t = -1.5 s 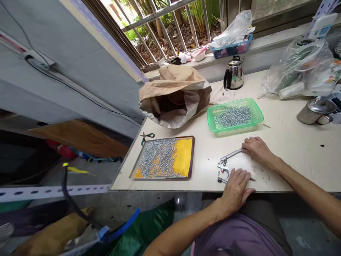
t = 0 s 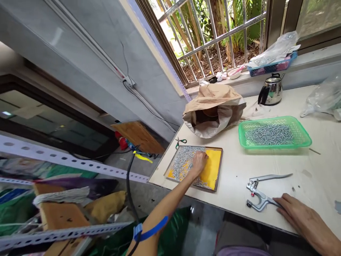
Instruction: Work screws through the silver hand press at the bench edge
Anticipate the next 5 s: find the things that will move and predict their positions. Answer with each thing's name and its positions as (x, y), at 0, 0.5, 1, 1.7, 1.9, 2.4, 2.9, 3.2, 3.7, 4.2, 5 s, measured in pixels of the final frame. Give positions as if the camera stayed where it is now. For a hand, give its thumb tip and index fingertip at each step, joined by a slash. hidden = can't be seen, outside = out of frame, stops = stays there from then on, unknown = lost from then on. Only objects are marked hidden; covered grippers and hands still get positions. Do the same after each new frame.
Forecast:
silver hand press: (261, 194) (263, 193) (262, 194) (261, 194) (260, 197) (260, 200) (269, 200) (272, 197) (260, 192) (263, 187) (260, 190)
small silver screw: hidden hidden (250, 196) (251, 198) (251, 201) (250, 205) hidden hidden hidden hidden hidden
left hand: (207, 157)/(208, 160) (238, 188)/(240, 192) (253, 195)/(247, 196) (253, 200)/(251, 202) (256, 204)/(252, 206) (258, 207)/(251, 210) (273, 213)/(273, 185) (276, 200)/(273, 192) (292, 223)/(292, 205) (302, 236)/(300, 210) (201, 160)/(203, 162)
right hand: (278, 204)/(274, 204) (285, 204)/(280, 210) (287, 209)/(278, 209) (286, 209)/(279, 210) (281, 209)/(275, 206) (276, 210)/(268, 180) (279, 211)/(271, 185) (282, 197)/(281, 198) (287, 185)/(283, 183) (244, 185)/(240, 176) (276, 177)/(274, 177)

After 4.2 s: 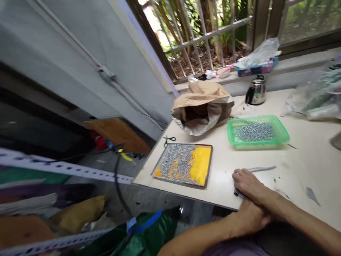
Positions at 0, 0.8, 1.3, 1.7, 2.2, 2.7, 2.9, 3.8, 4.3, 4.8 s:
silver hand press: (248, 181) (246, 183) (246, 183) (246, 183) (247, 184) (247, 183) (246, 183) (246, 187) (259, 186) (258, 181)
small silver screw: hidden hidden (202, 164) (186, 162) (229, 178) (238, 187) (237, 188) (238, 192) hidden hidden
left hand: (280, 220)/(278, 198) (191, 158)/(192, 160) (203, 166)/(203, 167) (189, 160)/(188, 163) (232, 180)/(231, 180) (239, 188)/(235, 191) (240, 191)/(235, 192) (241, 192)/(238, 189) (260, 195)/(261, 180) (262, 191)/(263, 180)
right hand: (231, 180)/(228, 171) (259, 170)/(258, 170) (200, 163)/(203, 163) (195, 161)/(194, 164) (261, 190)/(260, 193) (267, 193)/(260, 195) (269, 195)/(259, 196) (260, 194)/(251, 171) (267, 196)/(263, 180) (269, 192)/(263, 177)

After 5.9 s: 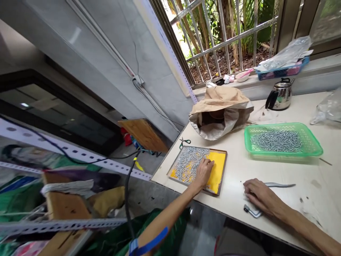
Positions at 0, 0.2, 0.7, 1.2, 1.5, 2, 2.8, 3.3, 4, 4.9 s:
silver hand press: (259, 200) (260, 202) (263, 202) (267, 205) (266, 206) (266, 208) (280, 209) (267, 199) (266, 197) (263, 201)
small silver screw: hidden hidden (247, 193) (251, 206) (252, 212) (252, 215) hidden hidden hidden hidden
left hand: (211, 164)/(214, 164) (212, 165)/(214, 167) (246, 194)/(245, 194) (254, 209)/(248, 210) (260, 218)/(248, 218) (260, 220)/(249, 221) (277, 217)/(278, 201) (286, 223)/(290, 210) (294, 240)/(300, 223) unknown
right hand: (249, 191)/(246, 196) (266, 156)/(262, 156) (278, 213)/(274, 214) (286, 217)/(280, 223) (286, 221)/(278, 222) (279, 223)/(269, 185) (285, 216)/(281, 205) (289, 196)/(284, 192) (247, 204)/(251, 208) unknown

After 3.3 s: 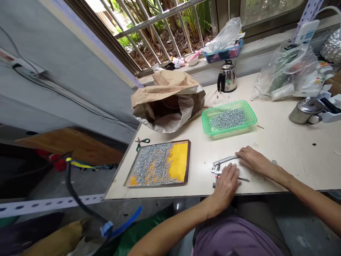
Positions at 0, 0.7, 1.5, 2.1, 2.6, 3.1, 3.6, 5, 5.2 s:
silver hand press: (222, 169) (223, 168) (221, 171) (221, 173) (221, 172) (223, 176) (223, 177) (234, 171) (223, 169)
left hand: (239, 181)/(241, 170) (245, 190)/(248, 177) unknown
right hand: (239, 160)/(236, 159) (212, 179)/(214, 181) unknown

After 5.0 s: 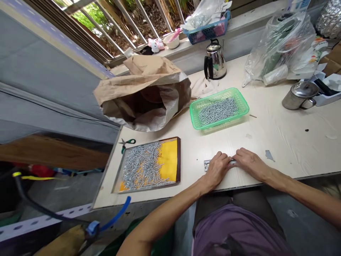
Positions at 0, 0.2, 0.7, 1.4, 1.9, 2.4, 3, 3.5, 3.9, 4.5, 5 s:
silver hand press: (228, 164) (217, 163) (217, 166) (216, 171) stops
small silver screw: hidden hidden hidden (207, 107) (209, 115) (201, 130) (198, 152) (188, 155) (195, 157) (199, 161) (203, 163)
left hand: (235, 165)/(231, 161) (236, 176)/(236, 166) (241, 185)/(240, 170) (167, 151)/(171, 150) (170, 141)/(173, 141) (174, 141)/(179, 140) (170, 140)/(172, 143) (185, 155)/(190, 156) (192, 157)/(197, 157) (199, 161)/(203, 163) (202, 159)/(206, 161)
right hand: (236, 161)/(236, 162) (237, 160)/(234, 154) (210, 174)/(212, 178) (204, 107)/(206, 111) (208, 109)/(205, 109) (199, 130)/(204, 131) (195, 153)/(197, 152) (185, 157)/(185, 153) (194, 158)/(192, 154) (199, 166)/(195, 158) (203, 165)/(200, 158)

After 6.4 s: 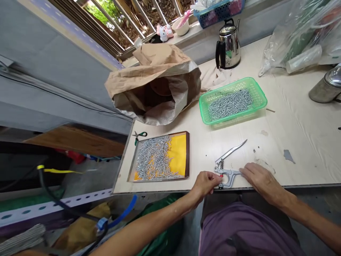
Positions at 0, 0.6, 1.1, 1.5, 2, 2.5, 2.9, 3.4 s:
silver hand press: (227, 171) (228, 172) (227, 171) (228, 173) (228, 174) (228, 174) (228, 174) (241, 169)
left hand: (226, 177)/(221, 183) (227, 178)/(220, 184) (225, 176)/(219, 182) (222, 176)/(219, 183) (226, 180)/(218, 186) (226, 182)/(217, 185) (226, 181)/(217, 186) (243, 176)/(244, 157)
right hand: (247, 174)/(241, 175) (245, 148)/(236, 146) (241, 144)/(239, 149) (247, 149)/(241, 152) (247, 149)/(242, 153) (243, 177)/(239, 152) (246, 173)/(240, 155) (247, 171)/(239, 153)

